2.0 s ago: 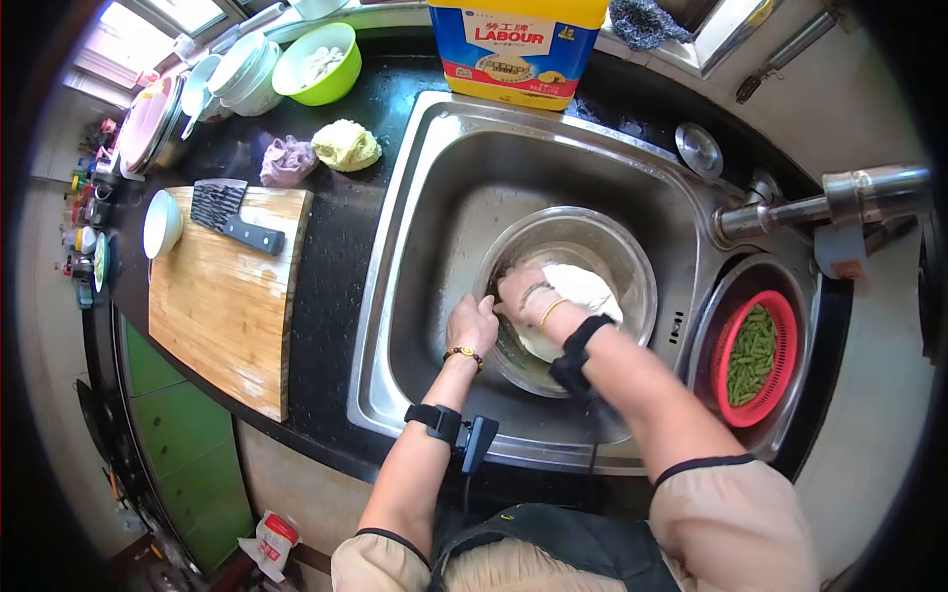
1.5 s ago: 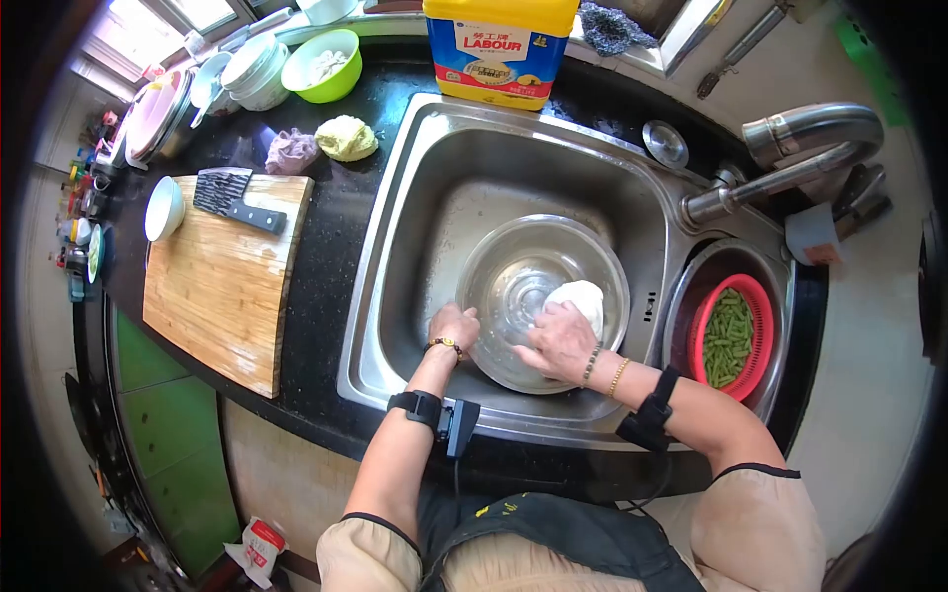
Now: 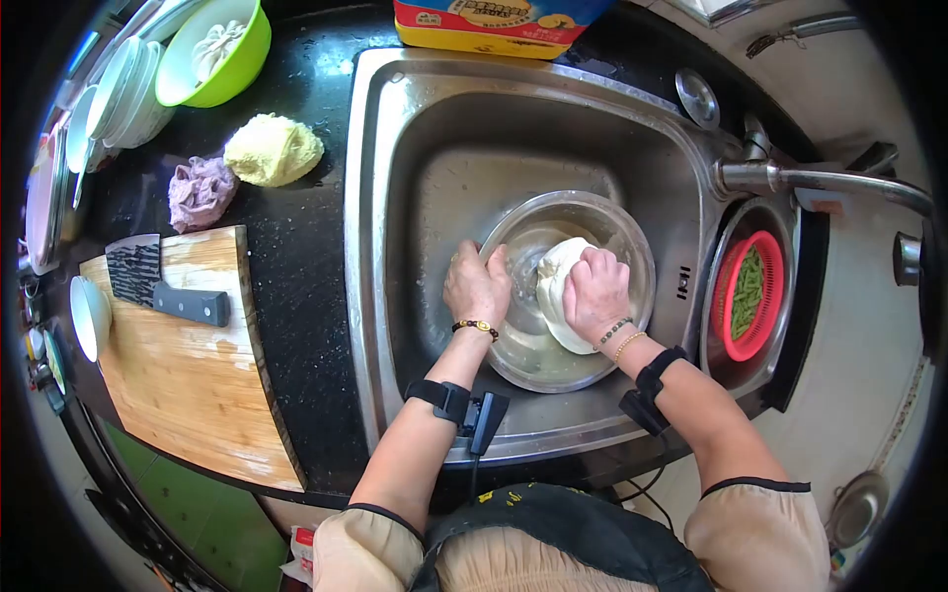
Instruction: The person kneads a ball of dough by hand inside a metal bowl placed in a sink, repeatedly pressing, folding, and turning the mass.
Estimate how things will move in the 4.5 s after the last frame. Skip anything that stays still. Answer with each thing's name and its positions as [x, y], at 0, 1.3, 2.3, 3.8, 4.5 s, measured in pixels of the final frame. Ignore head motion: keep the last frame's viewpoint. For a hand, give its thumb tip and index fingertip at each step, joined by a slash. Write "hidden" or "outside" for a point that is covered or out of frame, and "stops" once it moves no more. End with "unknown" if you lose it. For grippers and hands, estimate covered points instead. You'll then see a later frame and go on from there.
white dough ball: [566, 289] [555, 288] [564, 311] [548, 289] [575, 267]
right hand: [569, 285]/[575, 272] [537, 257]/[549, 218] [571, 305]/[603, 271] [550, 238]/[556, 231] [497, 289]/[508, 267]

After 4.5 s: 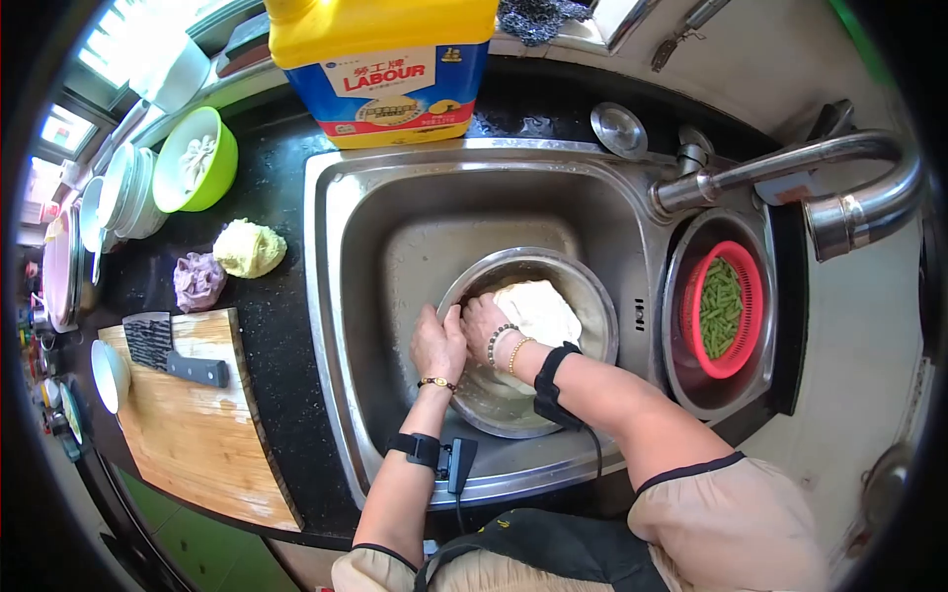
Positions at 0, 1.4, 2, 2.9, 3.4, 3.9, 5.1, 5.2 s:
white dough ball: [536, 317] [535, 329] [520, 324] [516, 358] [523, 363] [512, 383] [517, 355] [516, 353]
right hand: [464, 347]/[474, 326] [507, 381]/[499, 366] [455, 362]/[452, 350] [527, 342]/[546, 309] [551, 384]/[578, 340] [537, 424]/[550, 391] [512, 393]/[509, 389] [508, 390]/[506, 385]

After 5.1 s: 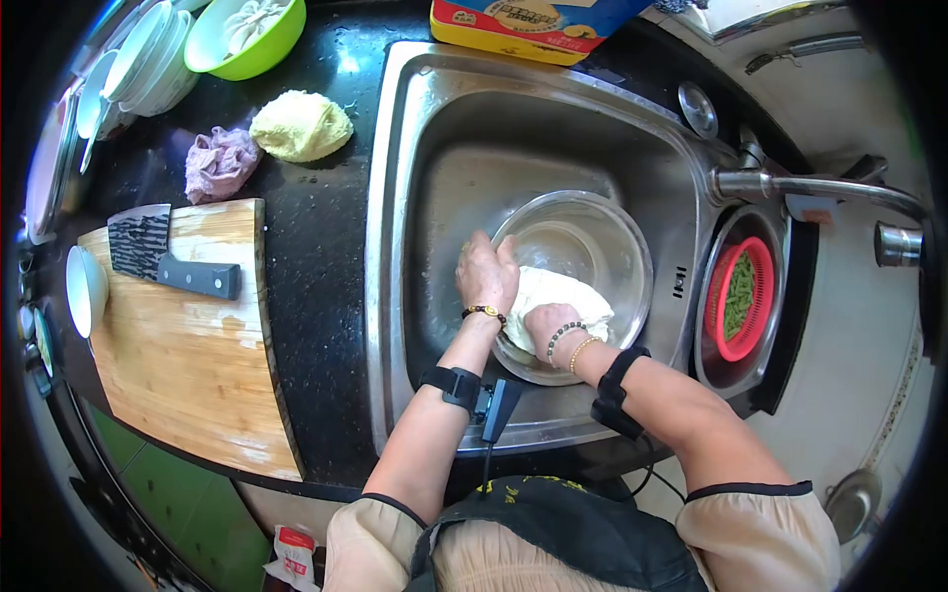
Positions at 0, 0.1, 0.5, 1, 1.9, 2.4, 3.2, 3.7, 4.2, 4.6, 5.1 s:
white dough ball: [554, 300] [554, 298] [547, 304] [551, 337] [582, 323] [558, 309] [567, 289] [566, 288] [561, 318] [583, 322] [583, 310]
right hand: [545, 339]/[540, 334] [541, 334]/[537, 330] [540, 341]/[546, 331] [513, 317]/[507, 275] [586, 367]/[599, 355] [549, 342]/[552, 316] [506, 302]/[513, 281] [495, 284]/[497, 256] [517, 298]/[522, 282] [584, 342]/[594, 333] [546, 349]/[551, 332]

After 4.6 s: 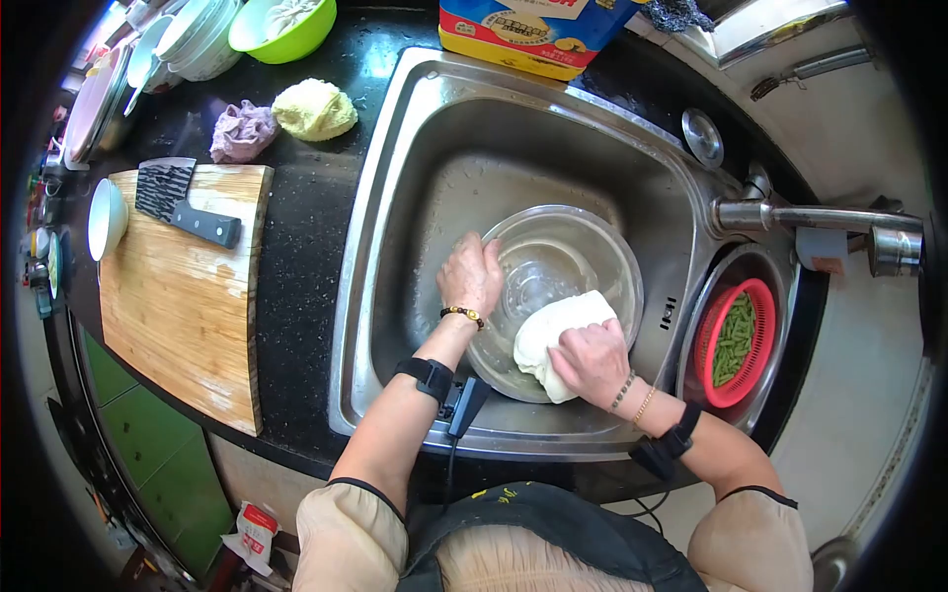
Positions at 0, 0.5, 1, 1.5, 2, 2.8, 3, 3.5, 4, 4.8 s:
white dough ball: [558, 337] [561, 325] [561, 315] [560, 306] [558, 303] [542, 323] [545, 325] [537, 317] [542, 319] [527, 302]
metal mixing bowl: [552, 303] [548, 304] [541, 300] [541, 292] [547, 297] [545, 297] [547, 297] [544, 296] [547, 294] [550, 276]
right hand: [557, 357]/[568, 350] [519, 360]/[526, 343] [505, 336]/[509, 325] [482, 317]/[480, 296] [489, 312]/[487, 296] [563, 308]/[566, 281] [565, 311]/[582, 277] [547, 280]/[559, 258] [549, 304]/[576, 290] [521, 362]/[557, 361]

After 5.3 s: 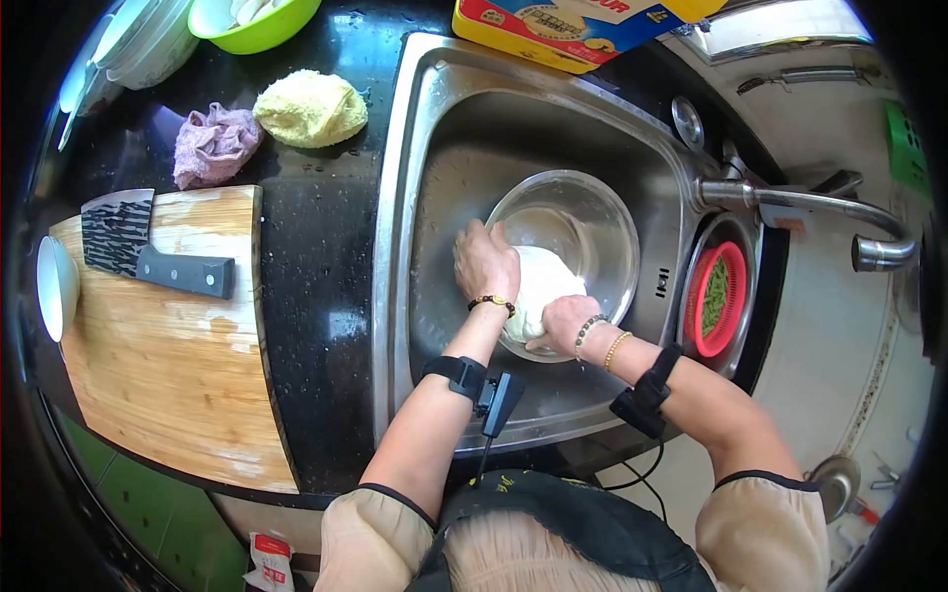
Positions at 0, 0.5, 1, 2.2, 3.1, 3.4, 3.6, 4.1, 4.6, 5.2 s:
white dough ball: [539, 290] [541, 284] [537, 282] [580, 311] [544, 295] [550, 289] [550, 286] [547, 285] [592, 301] [564, 304]
metal mixing bowl: [558, 266] [561, 263] [565, 264] [564, 279] [564, 274] [566, 272] [566, 271] [566, 278] stops
right hand: [528, 350]/[559, 328] [534, 338]/[558, 319] [549, 319]/[556, 310] [581, 317]/[597, 313] [543, 284]/[544, 272] [540, 265]/[545, 257] [533, 254]/[540, 247] [508, 262]/[515, 250] [559, 339]/[574, 323] [544, 333]/[551, 305]

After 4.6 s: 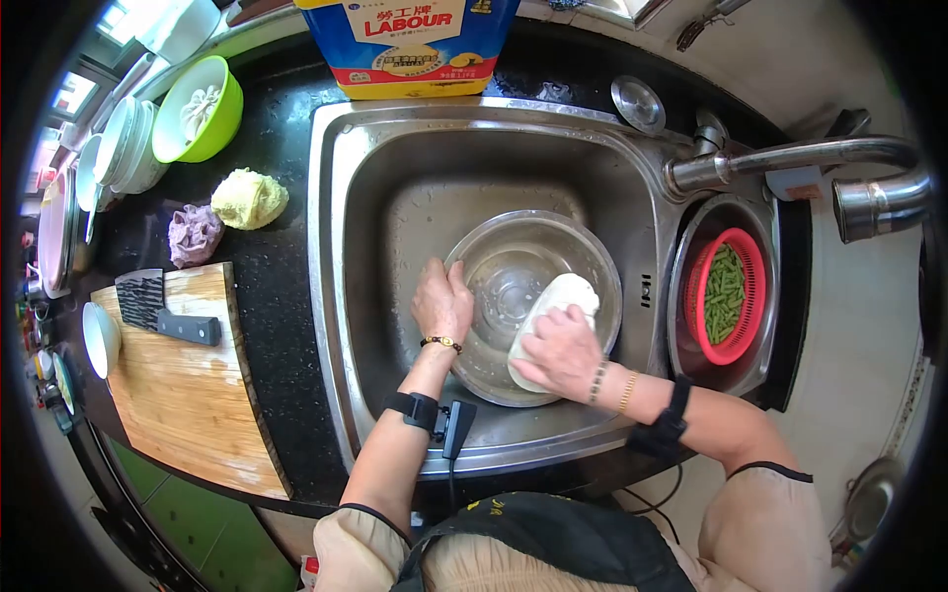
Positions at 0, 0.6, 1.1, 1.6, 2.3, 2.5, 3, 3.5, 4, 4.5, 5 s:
white dough ball: [554, 323] [527, 328] [532, 320] [528, 315] [517, 311] [523, 313] [512, 320] [517, 324] [519, 336] [525, 321] [525, 312]
metal mixing bowl: [530, 306] [525, 308] [524, 307] [523, 302] [531, 307] [528, 309] [525, 302] [522, 289] [516, 306] [523, 304] [526, 306]
right hand: [520, 365]/[535, 347] [508, 359]/[513, 330] [498, 330]/[501, 321] [487, 307]/[492, 300] [520, 259]/[535, 252] [540, 257]/[564, 271] [530, 312]/[557, 287] [555, 345]/[568, 327] [542, 378]/[548, 367] [538, 357]/[537, 350] [548, 333]/[545, 324]

